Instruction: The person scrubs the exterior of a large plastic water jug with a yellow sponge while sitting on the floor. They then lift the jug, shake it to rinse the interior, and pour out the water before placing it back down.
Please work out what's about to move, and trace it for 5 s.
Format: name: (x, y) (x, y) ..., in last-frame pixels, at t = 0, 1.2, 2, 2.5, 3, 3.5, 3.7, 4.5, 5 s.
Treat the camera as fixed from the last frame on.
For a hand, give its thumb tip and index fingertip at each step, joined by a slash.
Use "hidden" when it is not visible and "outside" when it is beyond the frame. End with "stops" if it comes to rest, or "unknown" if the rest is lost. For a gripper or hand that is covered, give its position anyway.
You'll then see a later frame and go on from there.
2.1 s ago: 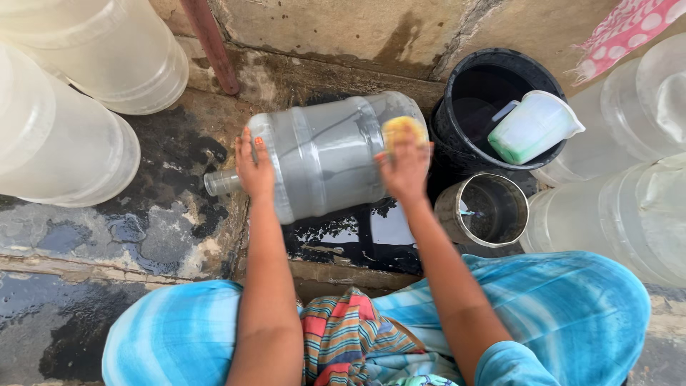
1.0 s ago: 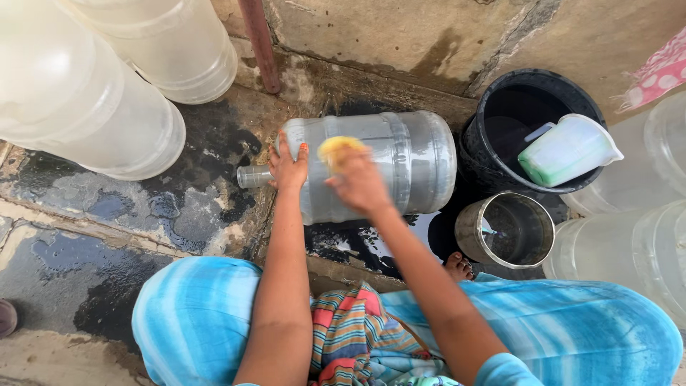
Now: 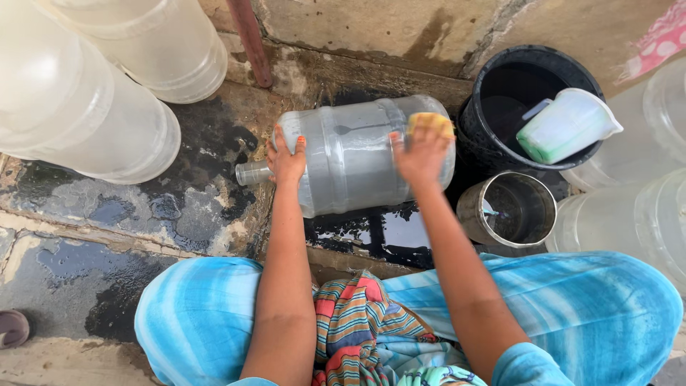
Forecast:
large clear plastic water jug: (357, 155) (356, 154) (355, 154) (355, 152) (358, 149) (357, 136) (358, 150) (359, 159) (365, 161)
yellow sponge: (431, 125) (424, 133) (376, 126) (437, 117) (322, 169) (450, 135) (446, 132) (424, 117) (323, 152)
left hand: (303, 142)/(275, 128) (290, 138)/(273, 126) (298, 144)/(275, 125) (298, 137)/(273, 122) (297, 137)/(273, 121) (284, 153)/(268, 148) (284, 138)/(267, 132) (300, 143)/(273, 134) (297, 146)/(275, 134)
right hand: (388, 142)/(416, 118) (396, 155)/(417, 128) (345, 164)/(368, 130) (411, 135)/(430, 110) (317, 215)/(309, 179) (457, 126)/(451, 125) (458, 120)/(454, 135) (392, 137)/(420, 112) (305, 191)/(311, 152)

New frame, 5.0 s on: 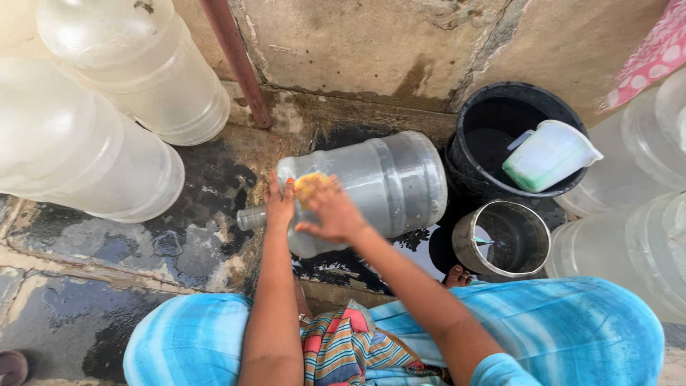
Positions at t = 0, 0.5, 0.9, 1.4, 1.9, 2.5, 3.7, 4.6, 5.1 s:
large clear plastic water jug: (356, 192) (354, 194) (349, 192) (353, 189) (349, 172) (350, 192) (350, 190) (352, 187) (352, 198)
yellow sponge: (311, 186) (332, 162) (411, 150) (322, 203) (443, 164) (380, 156) (415, 141) (347, 176) (445, 171)
left hand: (290, 180)/(270, 169) (290, 181)/(270, 171) (288, 178)/(267, 169) (289, 175)/(266, 168) (273, 184)/(262, 180) (293, 177)/(265, 182) (292, 170)/(267, 172) (288, 171)/(268, 167) (287, 192)/(265, 187)
right hand: (294, 224)/(300, 186) (312, 184)/(321, 157) (391, 165)/(409, 139) (318, 242)/(319, 209) (415, 163)/(439, 164) (349, 177)/(375, 149) (403, 153)/(416, 137) (339, 211)/(345, 188) (423, 166)/(444, 174)

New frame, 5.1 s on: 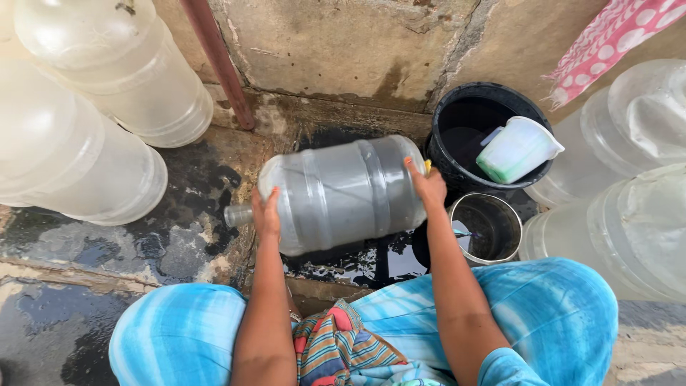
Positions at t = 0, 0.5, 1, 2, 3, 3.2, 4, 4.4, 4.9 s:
yellow sponge: (428, 165) (325, 165) (403, 148) (429, 158) (370, 160) (302, 197) (405, 143) (314, 167) (319, 176)
left hand: (277, 190)/(254, 187) (285, 183)/(256, 174) (286, 175)/(261, 169) (272, 185)/(258, 183) (282, 175)/(262, 170) (281, 174)/(262, 169) (288, 177)/(262, 164) (284, 176)/(261, 164) (285, 171)/(261, 160)
right hand: (406, 161)/(427, 169) (307, 197)/(319, 169) (385, 165)/(406, 148) (403, 162)/(433, 159) (339, 193)/(371, 162) (290, 250)/(297, 199) (382, 152)/(410, 143) (306, 208)/(320, 180) (305, 224)/(322, 190)

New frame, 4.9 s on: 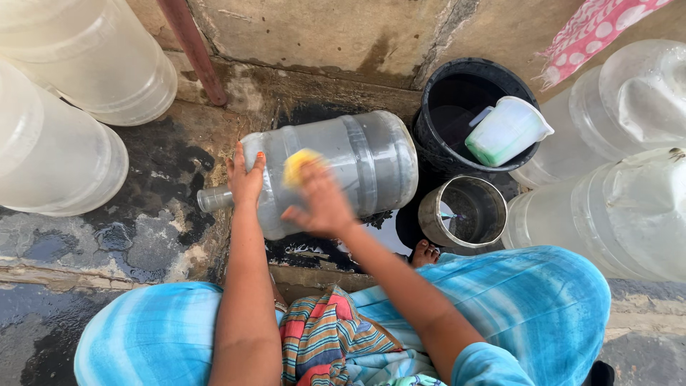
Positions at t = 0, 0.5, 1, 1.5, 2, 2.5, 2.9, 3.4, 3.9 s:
large clear plastic water jug: (323, 173) (319, 171) (284, 173) (287, 169) (288, 173) (288, 176) (285, 175) (302, 189) (310, 156)
yellow sponge: (302, 166) (401, 135) (378, 169) (368, 122) (370, 129) (375, 141) (394, 174) (415, 209) (415, 209)
left hand: (263, 156)/(236, 144) (268, 152)/(235, 142) (351, 149)/(342, 132) (350, 150)/(343, 132) (351, 150)/(344, 133) (350, 150)/(344, 133) (349, 149)/(339, 131) (182, 158)/(143, 172) (192, 135)/(170, 135)
right hand: (287, 214)/(305, 176) (408, 145)/(410, 138) (379, 172)/(382, 168) (374, 126)/(374, 124) (379, 129)/(376, 124) (383, 144)/(379, 142) (399, 176)/(398, 173) (361, 147)/(389, 151) (414, 134)/(405, 139)

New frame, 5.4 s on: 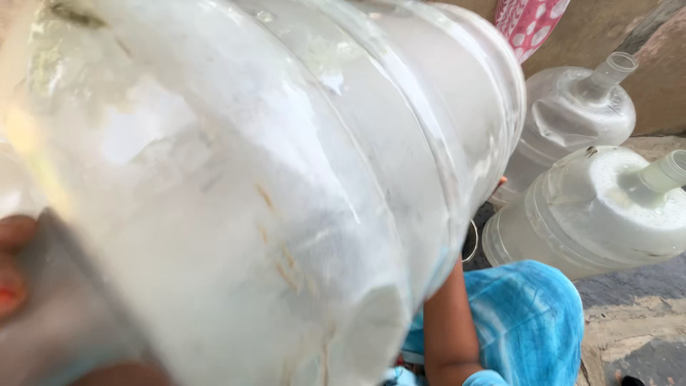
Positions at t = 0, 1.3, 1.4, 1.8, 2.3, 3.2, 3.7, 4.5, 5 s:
large clear plastic water jug: (279, 177) (289, 156) (295, 184) (302, 104) (358, 99) (357, 92) (341, 165) (350, 195) (358, 70)
left hand: (213, 172)/(178, 142) (200, 151)/(166, 125) (203, 133)/(170, 114) (73, 155)/(81, 143) (176, 150)/(203, 161) (126, 140)/(132, 151) (189, 156)/(192, 171) (193, 165)/(205, 201) (141, 151)/(133, 143)
right hand: (462, 170)/(446, 161) (424, 178)/(416, 177) (405, 196)/(397, 191) (471, 99)/(478, 80) (559, 87)/(509, 64) (544, 113)/(520, 84) (451, 126)/(464, 121) (449, 145)/(456, 156) (580, 109)/(533, 72)

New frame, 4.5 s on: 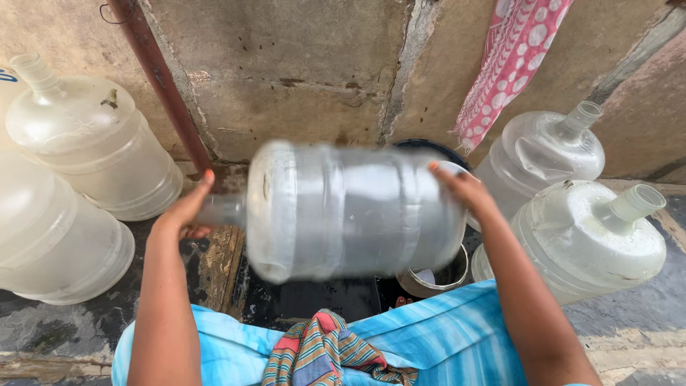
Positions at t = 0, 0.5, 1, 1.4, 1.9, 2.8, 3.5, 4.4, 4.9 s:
large clear plastic water jug: (349, 211) (365, 98) (350, 207) (356, 91) (345, 147) (364, 123) (358, 103) (322, 146) (355, 129)
left hand: (209, 175)/(214, 210) (171, 155)/(163, 148) (223, 185)/(220, 214) (171, 156)/(162, 144) (185, 159)/(186, 173) (181, 156)/(185, 165) (152, 155)/(163, 158) (127, 152)/(121, 141) (156, 152)/(169, 156)
right hand: (440, 170)/(446, 182) (548, 139)/(509, 108) (437, 164)/(442, 174) (525, 137)/(514, 109) (510, 141)/(472, 126) (527, 151)/(516, 119) (529, 138)/(507, 119) (448, 152)/(443, 145) (515, 146)/(496, 123)

